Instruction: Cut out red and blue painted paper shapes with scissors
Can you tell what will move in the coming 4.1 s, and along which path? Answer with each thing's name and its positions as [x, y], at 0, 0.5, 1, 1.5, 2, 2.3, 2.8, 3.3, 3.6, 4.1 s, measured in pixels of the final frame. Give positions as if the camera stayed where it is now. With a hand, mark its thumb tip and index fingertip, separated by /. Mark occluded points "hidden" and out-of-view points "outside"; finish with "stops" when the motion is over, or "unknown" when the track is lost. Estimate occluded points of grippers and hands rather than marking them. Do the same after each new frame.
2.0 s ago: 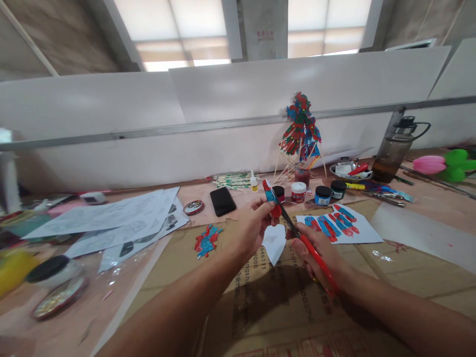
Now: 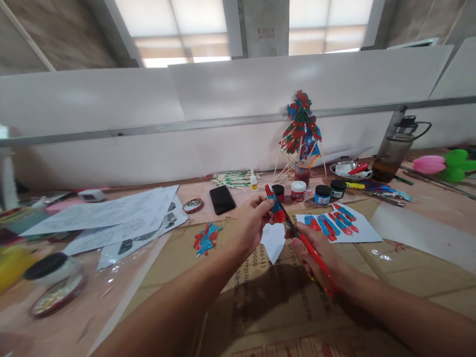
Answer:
narrow red and blue paper cutout: [274, 204] [275, 205] [275, 208] [276, 210] [276, 211] [278, 212] [279, 214] [280, 215] [281, 216] [275, 217]

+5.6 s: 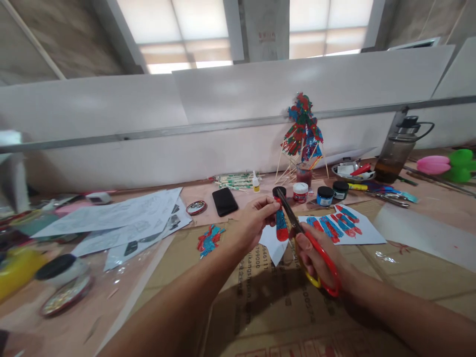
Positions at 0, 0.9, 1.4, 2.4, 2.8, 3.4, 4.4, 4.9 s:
scissors with red and yellow handles: [305, 236] [304, 242] [304, 243] [303, 235] [303, 233] [311, 218] [309, 225] [313, 272]
narrow red and blue paper cutout: [280, 221] [268, 228] [266, 230] [232, 232] [209, 246] hidden hidden hidden
wide red and blue painted paper piece: [274, 245] [274, 245] [274, 245] [274, 245] [274, 245] [280, 243] [258, 226] [255, 236]
left hand: [283, 205]/[277, 211] [275, 212]/[270, 212] [276, 215]/[271, 215] [242, 220]/[235, 223] [216, 231]/[212, 227] [275, 248]/[289, 222] [246, 235]/[250, 236] [246, 248]/[250, 238]
right hand: [292, 233]/[299, 246] [289, 241]/[282, 241] [289, 242]/[285, 246] [290, 234]/[289, 240] [289, 234]/[291, 237] [296, 220]/[303, 224] [291, 225]/[295, 227] [309, 297]/[294, 270]

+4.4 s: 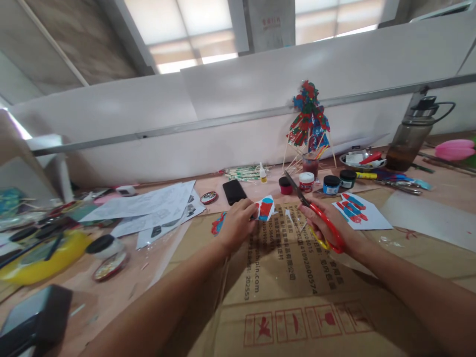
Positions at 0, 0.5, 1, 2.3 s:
scissors with red and yellow handles: [314, 211] [317, 255] [306, 283] [305, 274]
left hand: [254, 220]/[257, 221] [254, 232]/[258, 223] [254, 221]/[257, 221] [267, 225]/[264, 216]
right hand: [294, 210]/[299, 212] [310, 273]/[298, 251] [294, 258]/[297, 263] unknown

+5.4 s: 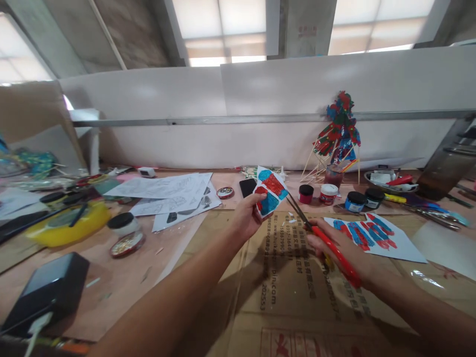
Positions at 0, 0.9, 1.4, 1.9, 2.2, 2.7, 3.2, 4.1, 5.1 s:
scissors with red and yellow handles: [316, 233] [316, 243] [314, 243] [313, 244] [313, 244] [312, 243] [316, 245] [321, 233] [319, 232]
wide red and blue painted paper piece: [269, 192] [278, 201] [278, 202] [282, 208] [285, 212] [286, 215] [283, 227] [295, 265] [295, 265]
oblong red paper piece with blue ends: hidden hidden hidden hidden hidden hidden hidden [281, 240] [297, 237]
left hand: [268, 197]/[266, 193] [280, 206]/[278, 201] [279, 206]/[278, 203] [285, 210]/[284, 206] [287, 215]/[288, 211] [289, 219]/[289, 216] [286, 224]/[283, 222] [276, 237]/[278, 224] [289, 230]/[300, 231]
right hand: [304, 235]/[299, 226] [302, 244]/[294, 241] [301, 245]/[295, 249] [301, 244]/[296, 247] [300, 244]/[296, 248] [301, 244]/[294, 244] [299, 242]/[307, 255] [307, 231]/[310, 233] [306, 242]/[304, 232]

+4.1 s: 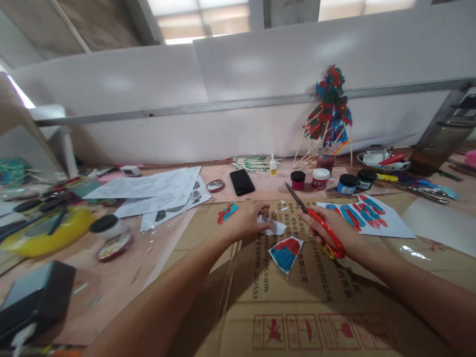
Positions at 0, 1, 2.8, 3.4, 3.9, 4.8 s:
scissors with red and yellow handles: [314, 218] [311, 218] [323, 214] stops
oblong red paper piece with blue ends: [274, 228] [288, 225] [289, 162] stops
left hand: [269, 226]/[271, 212] [280, 218]/[291, 219] [297, 166]/[291, 166] stops
right hand: [299, 217]/[303, 219] [297, 229]/[295, 219] [316, 212]/[301, 209] [317, 212]/[303, 213] [311, 212]/[302, 213] [316, 207]/[307, 214]

